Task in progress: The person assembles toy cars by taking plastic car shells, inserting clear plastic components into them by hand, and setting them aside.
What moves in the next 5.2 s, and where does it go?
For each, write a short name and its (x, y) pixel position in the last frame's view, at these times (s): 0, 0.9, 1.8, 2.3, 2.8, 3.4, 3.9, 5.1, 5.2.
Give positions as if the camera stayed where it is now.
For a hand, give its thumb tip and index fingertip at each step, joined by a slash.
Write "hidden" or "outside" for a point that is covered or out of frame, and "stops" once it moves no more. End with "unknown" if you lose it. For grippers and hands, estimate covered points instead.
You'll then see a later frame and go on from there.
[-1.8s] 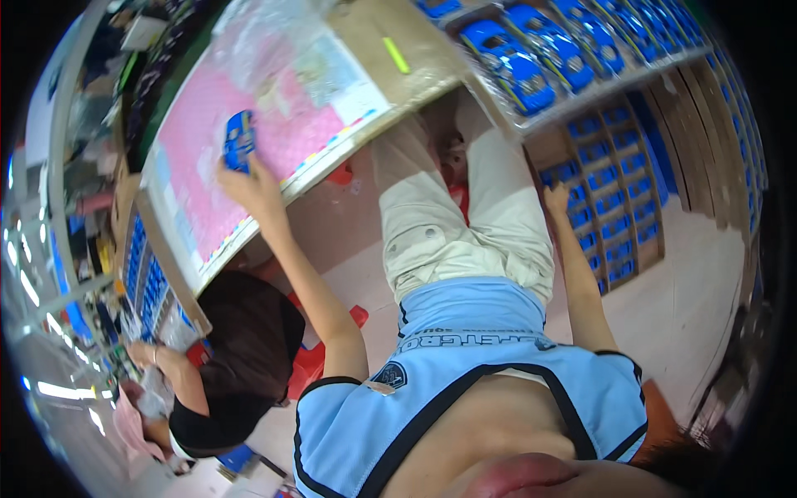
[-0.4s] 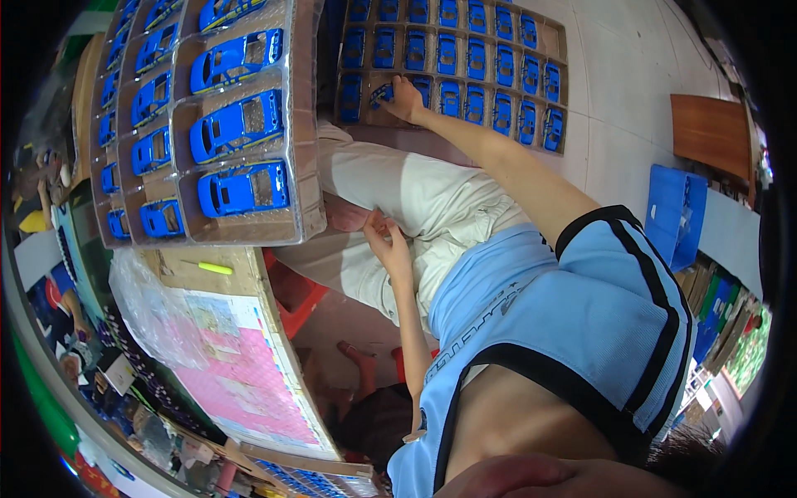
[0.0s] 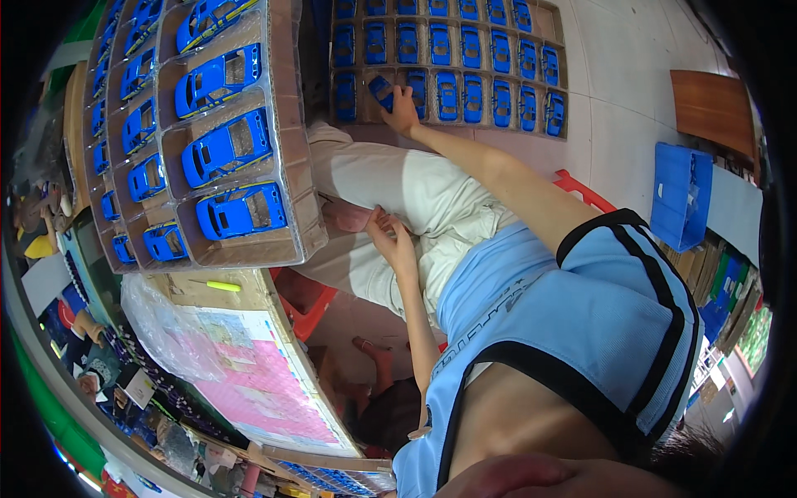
blue toy car shell: (382, 92) (384, 87) (385, 77) (403, 114) (392, 111) (385, 91) hidden hidden hidden
blue toy car shell: (345, 95) (345, 95) (345, 95) (345, 95) (345, 95) (345, 95) hidden (395, 116) (400, 123)
left hand: (393, 216)/(378, 207) (393, 217)/(380, 208) (391, 218)/(380, 210) (404, 184)/(375, 163) (402, 209)/(376, 190) (418, 214)/(397, 196) (396, 235)/(386, 220) (257, 345)/(255, 348) (255, 351)/(254, 353)
right hand: (382, 107)/(392, 87) (375, 78)/(381, 60) (379, 104)/(374, 78) (411, 153)/(407, 149) (401, 139)/(399, 134) (378, 104)/(375, 90) (351, 99)/(351, 78) (408, 103)/(415, 110) (419, 103)/(414, 119)

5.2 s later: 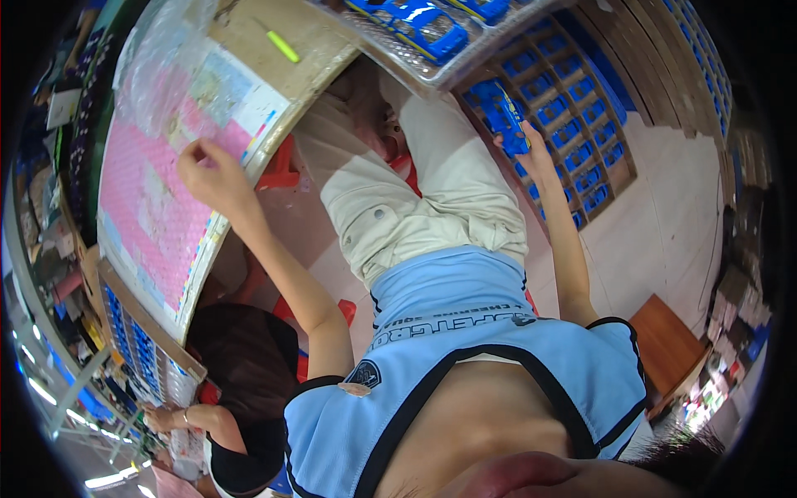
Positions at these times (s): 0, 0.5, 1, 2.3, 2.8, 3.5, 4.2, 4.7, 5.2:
blue toy car shell: (502, 116) (519, 194) (540, 223) (474, 149) (459, 151) (454, 168) (433, 178) (443, 203) (447, 194)
small clear plastic component: hidden (314, 134) (436, 168) (410, 118) (392, 112) hidden hidden hidden hidden
left hand: (211, 139)/(207, 140) (306, 155)/(298, 154) (437, 177)/(431, 169) (401, 118)/(388, 113) (381, 121)/(376, 115) (422, 107)/(421, 93) (385, 104)/(379, 83) (413, 136)/(417, 129) (417, 139)/(421, 122)
right hand: (523, 120)/(504, 125) (553, 183)/(465, 171) (567, 177)/(468, 150) (526, 164)/(439, 127) (510, 152)/(428, 127) (493, 157)/(425, 140) (487, 161)/(418, 145) (444, 143)/(426, 126) (444, 133)/(426, 137)

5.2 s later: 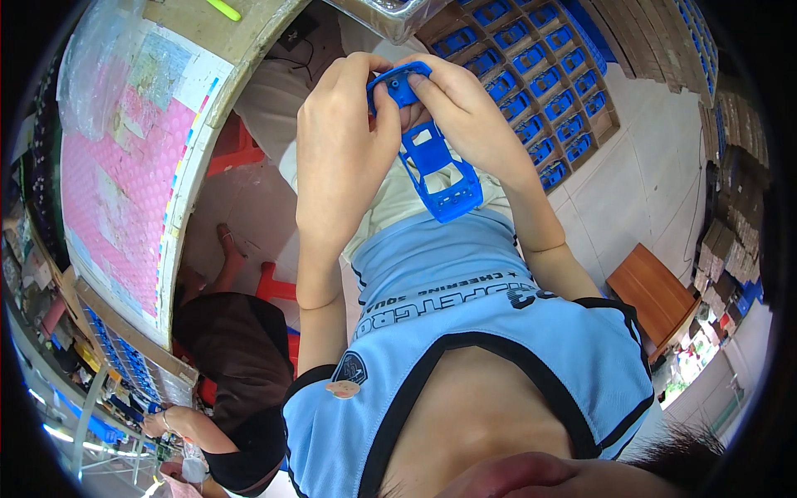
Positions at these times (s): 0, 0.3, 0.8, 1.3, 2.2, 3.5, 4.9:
blue toy car shell: (426, 143) (428, 145) (426, 148) (427, 150) (417, 146) (431, 22) (436, 7)
left hand: (382, 85)/(386, 66) (399, 88)/(394, 71) (395, 79)/(384, 73) (394, 76)/(384, 70) (374, 98)/(361, 93) (407, 131)/(399, 125) (398, 126)/(392, 123)
right hand: (414, 77)/(393, 84) (412, 77)/(396, 86) (407, 78)/(394, 86) (406, 78)/(395, 79) (408, 81)/(390, 79) (426, 15)/(445, 17) (417, 17)/(423, 11)

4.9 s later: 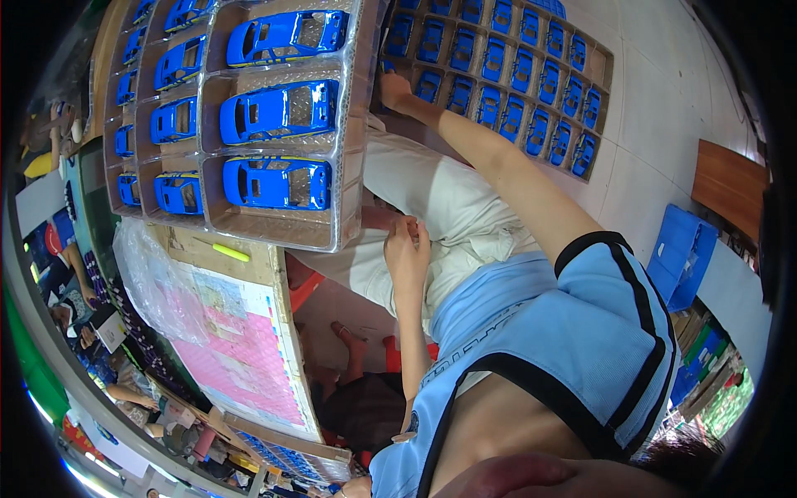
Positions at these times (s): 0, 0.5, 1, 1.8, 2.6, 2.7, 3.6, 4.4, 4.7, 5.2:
blue toy car shell: (460, 96) (460, 96) (464, 100) (457, 84) (418, 277) (412, 302) (386, 329) (379, 303) (379, 307) (377, 311)
left hand: (420, 223)/(414, 221) (415, 226)/(409, 223) (421, 218)/(414, 212) (259, 329)/(250, 334) (244, 334)/(249, 336) (244, 330)/(249, 333) (354, 316)/(332, 304) (324, 304)/(314, 305) (328, 308)/(319, 319) (331, 305)/(324, 309)
right hand: (381, 91)/(381, 80) (381, 92)/(384, 82) (459, 104)/(471, 84) (463, 71)/(462, 71) (398, 254)/(393, 266) (410, 287)/(387, 284) (427, 330)/(356, 301) (414, 281)/(353, 283) (404, 299)/(351, 284) (400, 316)/(356, 273)

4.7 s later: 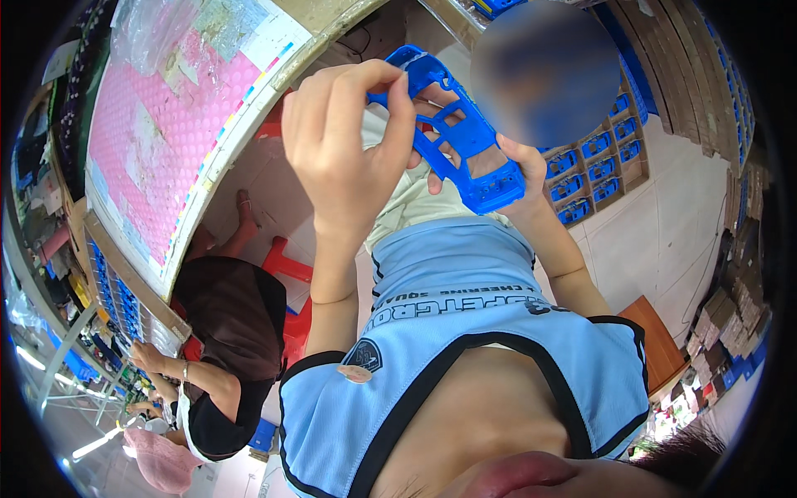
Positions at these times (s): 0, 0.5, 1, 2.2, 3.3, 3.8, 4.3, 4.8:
blue toy car shell: (451, 128) (443, 131) (440, 142) (451, 146) (445, 142) (438, 139) (427, 133) (426, 137)
left hand: (395, 83)/(387, 77) (391, 88)/(386, 81) (387, 84)/(381, 71) (430, 90)/(427, 79) (429, 85)/(420, 77) (404, 96)/(393, 92) (393, 85)/(383, 80) (399, 91)/(389, 81)
right hand: (512, 132)/(420, 93) (486, 147)/(424, 93) (488, 137)/(423, 86) (438, 88)/(431, 88) (435, 84)/(432, 86) (434, 83)/(432, 82) (431, 108)/(417, 102) (438, 127)/(417, 112)

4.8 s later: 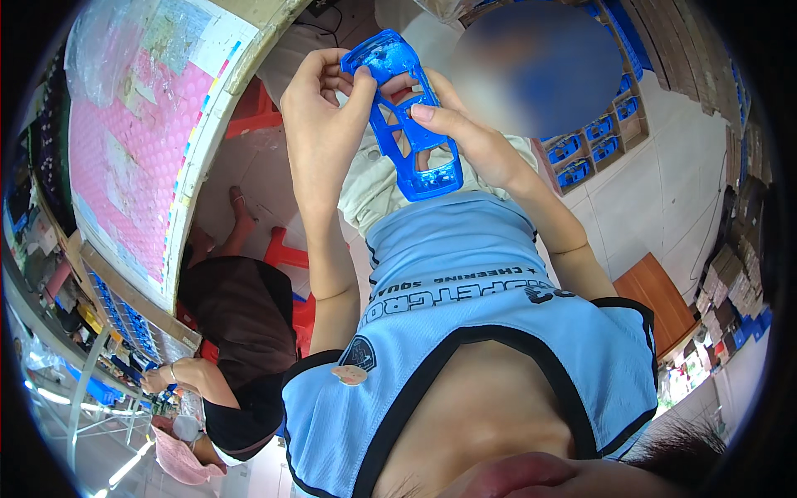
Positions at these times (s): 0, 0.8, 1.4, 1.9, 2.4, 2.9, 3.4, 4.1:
blue toy car shell: (403, 116) (406, 124) (405, 120) (409, 118) (508, 83) (531, 53) (521, 52) (521, 52)
left hand: (365, 70)/(353, 60) (359, 68)/(348, 68) (351, 87)/(359, 60) (353, 93)/(364, 58) (392, 103)/(406, 78) (392, 127)/(411, 104) (269, 111)/(274, 88) (168, 93)/(162, 99)
right hand: (410, 106)/(387, 91) (414, 116)/(386, 96) (416, 120)/(388, 91) (411, 119)/(387, 91) (472, 72)/(463, 69) (504, 43)/(522, 50) (520, 75)/(540, 75) (523, 69)/(547, 78)

